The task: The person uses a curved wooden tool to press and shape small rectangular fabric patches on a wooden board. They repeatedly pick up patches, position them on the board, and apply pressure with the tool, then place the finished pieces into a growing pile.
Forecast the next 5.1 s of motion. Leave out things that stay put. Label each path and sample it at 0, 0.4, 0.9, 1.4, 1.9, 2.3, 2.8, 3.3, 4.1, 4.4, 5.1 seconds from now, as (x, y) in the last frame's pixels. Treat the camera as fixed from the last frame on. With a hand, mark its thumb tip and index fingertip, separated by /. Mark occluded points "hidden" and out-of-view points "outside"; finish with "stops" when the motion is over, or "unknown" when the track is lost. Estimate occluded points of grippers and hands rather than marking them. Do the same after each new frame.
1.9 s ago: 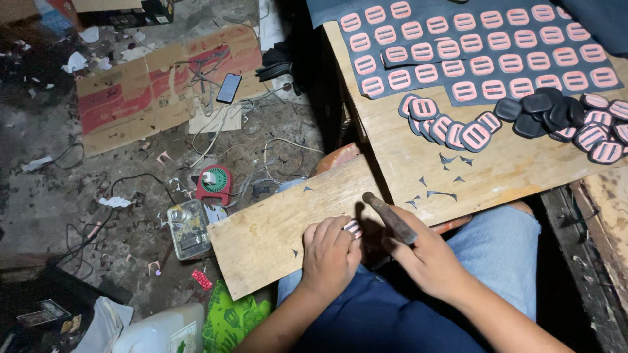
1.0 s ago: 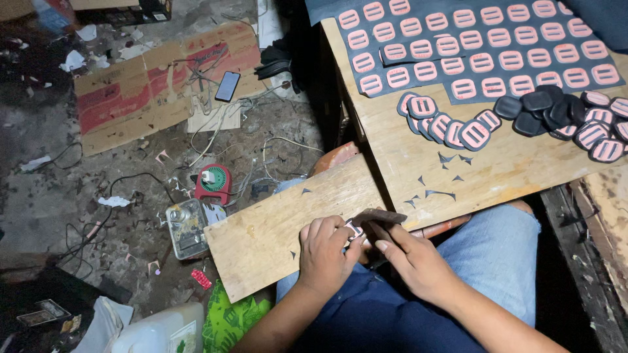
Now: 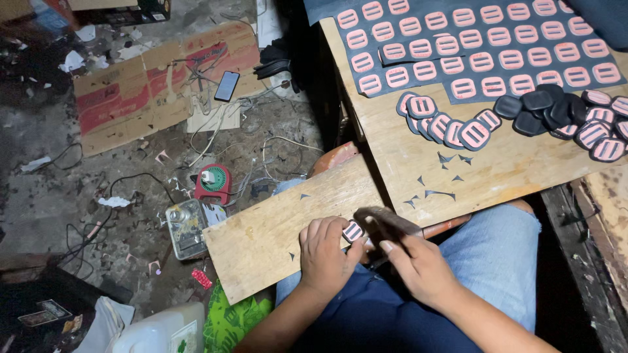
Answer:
wooden-handled hammer with curved head: (390, 229) (388, 228) (397, 230) (440, 239) (451, 235) (437, 242) (446, 242) (450, 238) (464, 213) (461, 208) (456, 203)
black fabric patch with pink buckle: (351, 231) (353, 229) (351, 228) (362, 212) (373, 215) (371, 204) (370, 202) (376, 208) (383, 204) (390, 203) hidden
left hand: (359, 241)/(347, 224) (369, 240)/(347, 219) (356, 239)/(348, 220) (364, 210)/(369, 211) (375, 210)/(382, 216) (370, 196)/(380, 203) (374, 210)/(369, 194) (377, 207)/(368, 201) (374, 219)/(379, 215) (376, 222)/(386, 213) (415, 220)/(435, 210)
right hand: (388, 248)/(383, 238) (387, 245)/(380, 230) (394, 247)/(388, 225) (442, 213)/(428, 220) (452, 207)/(433, 212) (440, 217)/(424, 218) (458, 212)/(438, 212) (456, 212)/(437, 212) (427, 205)/(434, 181) (423, 200)/(429, 173) (465, 176)/(461, 167)

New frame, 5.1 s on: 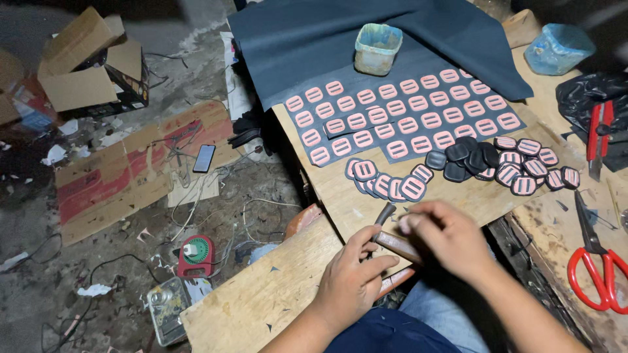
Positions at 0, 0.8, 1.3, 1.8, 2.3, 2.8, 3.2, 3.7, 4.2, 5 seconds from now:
wooden-handled hammer with curved head: (412, 251) (412, 251) (409, 249) (389, 233) (364, 185) (324, 174) (325, 170) (327, 169) (322, 168) (325, 164)
black fabric patch with pink buckle: (413, 188) (412, 193) (319, 211) (319, 203) (325, 201) stops
left hand: (376, 275)/(390, 263) (348, 262)/(345, 242) (318, 209)/(317, 204) (321, 196)/(321, 195) (327, 194)/(324, 192) (326, 194)/(319, 191) (323, 195)/(322, 194) (323, 197)/(317, 199) stops
right hand: (417, 223)/(413, 215) (405, 198)/(418, 190) (422, 276)/(425, 237) (397, 251)/(405, 216) (359, 212)/(368, 202) (344, 196)/(346, 182) stops

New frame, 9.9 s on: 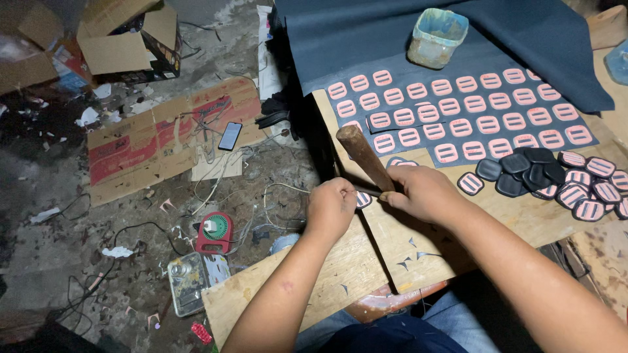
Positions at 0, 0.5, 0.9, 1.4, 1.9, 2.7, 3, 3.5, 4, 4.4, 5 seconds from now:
wooden-handled hammer with curved head: (371, 165) (373, 167) (375, 166) (374, 165) (366, 165) (368, 172) (364, 166) (384, 169) (463, 317) (431, 351) (389, 298)
black fabric patch with pink buckle: (362, 198) (361, 198) (361, 199) (361, 200) (363, 200) (362, 200) (362, 200) (362, 203) (353, 283) (354, 293) (354, 294)
left hand: (351, 192)/(351, 192) (352, 193)/(350, 191) (351, 192)/(350, 191) (351, 189)/(350, 188) (352, 193)/(352, 192) (361, 198)/(352, 198) (360, 200)/(354, 197) (359, 202)/(346, 198) (352, 283)/(344, 278) (358, 308)/(355, 295) (359, 312)/(357, 303)
right hand: (386, 200)/(391, 185) (387, 200)/(394, 187) (385, 202)/(390, 189) (386, 201)/(386, 185) (383, 198)/(386, 185) (387, 201)/(390, 188) (378, 197)/(383, 182) (398, 199)/(401, 185) (450, 301)/(426, 265) (437, 325)/(407, 301) (390, 317)/(382, 283)

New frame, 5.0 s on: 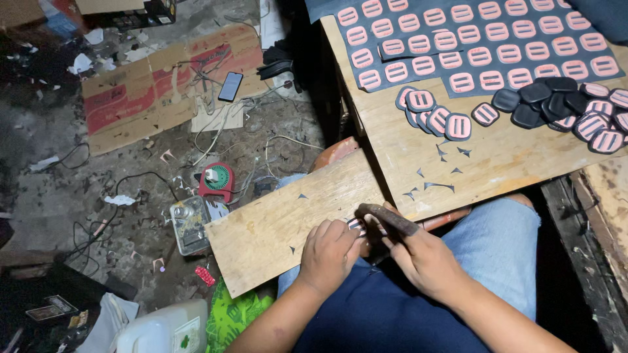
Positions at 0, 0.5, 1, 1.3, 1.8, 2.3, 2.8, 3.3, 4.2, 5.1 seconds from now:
wooden-handled hammer with curved head: (390, 228) (372, 229) (391, 220) (374, 224) (378, 229) (395, 221) (393, 224) (425, 221) (452, 206) (488, 195)
black fabric patch with pink buckle: (355, 227) (352, 227) (351, 224) (350, 228) (351, 229) (351, 226) (353, 224) (352, 219) (409, 202) (562, 88)
left hand: (359, 244)/(358, 235) (356, 249)/(352, 249) (355, 243)/(353, 228) (360, 241)/(345, 221) (365, 235)/(347, 213) (359, 239)/(347, 216) (366, 232)/(347, 213) (353, 223)/(354, 218) (403, 211)/(411, 199) (414, 120)/(411, 100)
right hand: (390, 246)/(384, 215) (373, 245)/(366, 220) (399, 243)/(394, 224) (380, 243)/(381, 234) (384, 243)/(385, 235) (391, 242)/(386, 226) (389, 244)/(384, 226) (421, 225)/(410, 216) (428, 204)/(430, 200) (487, 185)/(466, 165)

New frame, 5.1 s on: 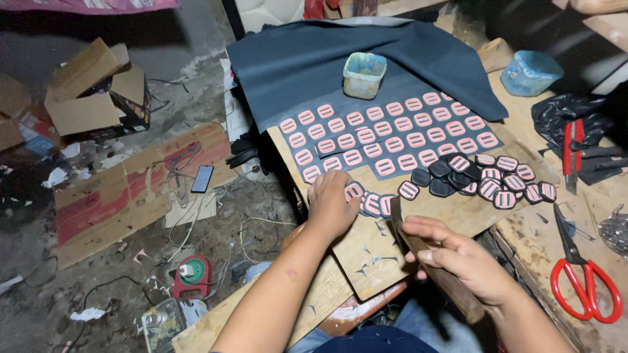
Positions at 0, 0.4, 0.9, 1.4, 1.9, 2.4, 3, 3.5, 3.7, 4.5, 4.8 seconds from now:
wooden-handled hammer with curved head: (430, 260) (402, 245) (393, 243) (361, 189) (310, 185) (317, 183) (319, 183) (312, 179) stops
black fabric patch with pink buckle: (353, 192) (316, 219) (315, 218) (318, 214) stops
left hand: (357, 200)/(350, 183) (322, 211)/(314, 202) (315, 214)/(317, 213) (317, 207)/(312, 209) (317, 209)/(311, 209) stops
right hand: (425, 251)/(407, 233) (414, 236)/(386, 230) (390, 258)/(380, 238) (351, 214)/(357, 207) (332, 205)/(339, 196) (333, 209)/(341, 198) (337, 209)/(342, 197) (332, 205)/(336, 193) stops

